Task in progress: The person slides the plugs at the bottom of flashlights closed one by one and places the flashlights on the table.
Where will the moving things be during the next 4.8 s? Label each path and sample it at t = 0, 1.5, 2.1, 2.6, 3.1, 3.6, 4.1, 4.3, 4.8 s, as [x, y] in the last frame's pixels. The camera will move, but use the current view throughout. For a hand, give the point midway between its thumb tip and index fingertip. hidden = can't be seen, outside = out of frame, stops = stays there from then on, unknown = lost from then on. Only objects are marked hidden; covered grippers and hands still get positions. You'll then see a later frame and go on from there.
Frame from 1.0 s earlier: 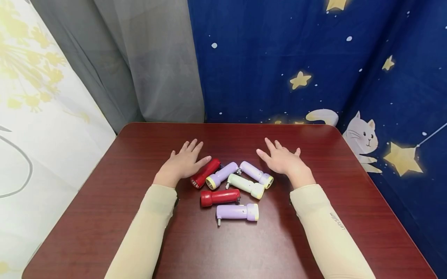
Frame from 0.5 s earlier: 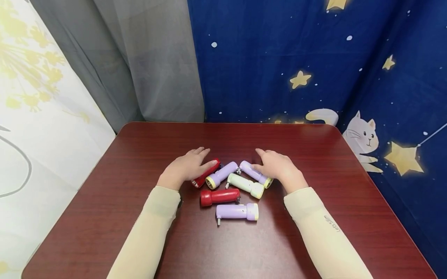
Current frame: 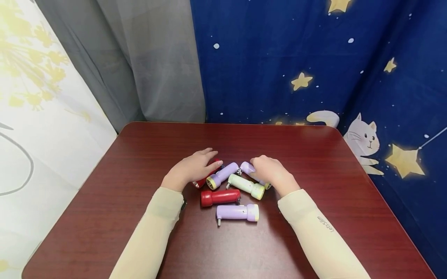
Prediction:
purple flashlight: [255, 174] [244, 144] [236, 149] [233, 153] [234, 155] stops
left hand: [215, 158] [241, 151] [227, 141] [228, 143] [230, 146] [231, 147] stops
right hand: [247, 170] [240, 140] [235, 141] [231, 142] [230, 146] stops

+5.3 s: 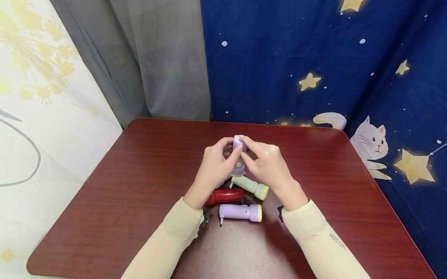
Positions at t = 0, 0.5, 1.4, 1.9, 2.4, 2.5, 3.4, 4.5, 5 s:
purple flashlight: [239, 156] [239, 154] [226, 148] [194, 138] [181, 143] stops
pale green flashlight: [250, 186] [250, 186] [250, 186] [250, 186] [250, 186] [250, 186] [250, 186] [254, 175] [251, 142]
left hand: [236, 145] [233, 146] [221, 145] [188, 134] [176, 140] [175, 140] [174, 139] [215, 130] [241, 141]
right hand: [235, 146] [236, 141] [235, 153] [239, 180] [243, 186] [243, 187] [246, 190] [248, 174] [248, 138]

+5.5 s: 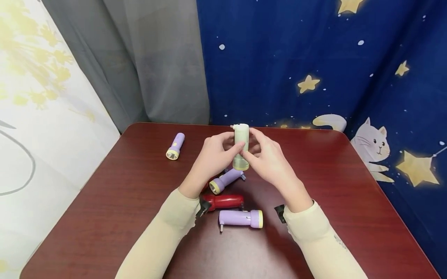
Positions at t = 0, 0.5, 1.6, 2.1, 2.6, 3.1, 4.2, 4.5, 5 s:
pale green flashlight: [241, 147] [240, 150] [238, 155] [237, 153] [237, 153] [245, 148] [230, 141] [211, 140] [199, 148]
left hand: [239, 139] [239, 138] [239, 146] [239, 146] [239, 144] [239, 148] [225, 142] [206, 142] [193, 147]
right hand: [239, 140] [236, 138] [235, 146] [237, 145] [237, 143] [246, 133] [236, 145] [231, 182] [237, 212]

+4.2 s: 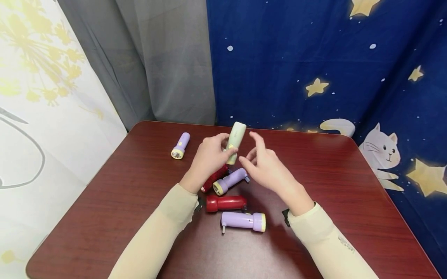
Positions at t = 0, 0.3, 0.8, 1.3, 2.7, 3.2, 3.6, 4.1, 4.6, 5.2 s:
pale green flashlight: [235, 143] [216, 141] [203, 148] [201, 148] stops
purple flashlight: [243, 221] [243, 221] [243, 221] [243, 222] [243, 222] [243, 224] [244, 211] [250, 173] [254, 140] [239, 155]
left hand: [230, 143] [211, 143] [198, 147] [198, 149] [198, 150] [198, 146] [205, 144] [219, 132] [240, 142] [233, 143]
right hand: [241, 147] [234, 184] [240, 214] [245, 222] [249, 226] [248, 226] [249, 210] [256, 175] [258, 146] [241, 150]

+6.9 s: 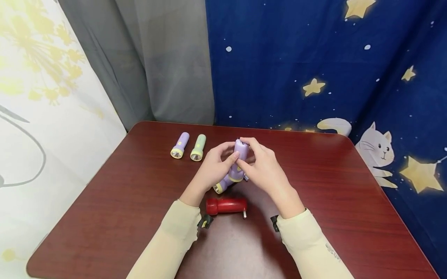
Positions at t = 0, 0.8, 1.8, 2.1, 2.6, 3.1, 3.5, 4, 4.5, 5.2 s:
left hand: [235, 149] [240, 155] [239, 155] [239, 156] [238, 157] [237, 156] [237, 156] [239, 154] [243, 158] [236, 156]
right hand: [234, 151] [240, 157] [241, 160] [240, 161] [241, 160] [240, 160] [239, 158] [241, 153] [244, 147] [242, 147]

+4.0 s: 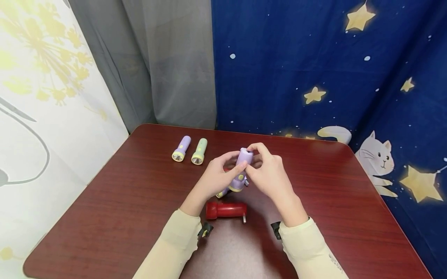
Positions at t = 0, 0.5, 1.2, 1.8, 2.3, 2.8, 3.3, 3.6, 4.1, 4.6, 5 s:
purple flashlight: [241, 170] [245, 165] [240, 164] [223, 137] [217, 148] stops
red flashlight: [226, 210] [226, 210] [226, 210] [226, 210] [226, 210] [226, 210] [226, 210] [226, 210] [226, 209] [226, 208] [230, 196]
left hand: [240, 159] [244, 163] [237, 161] [219, 135] [214, 146] [212, 149] [214, 149] [214, 147] [229, 143] [239, 157] [242, 173]
right hand: [242, 158] [245, 152] [243, 152] [228, 179] [225, 205] [225, 207] [227, 209] [228, 211] [227, 215] [228, 210] [233, 194]

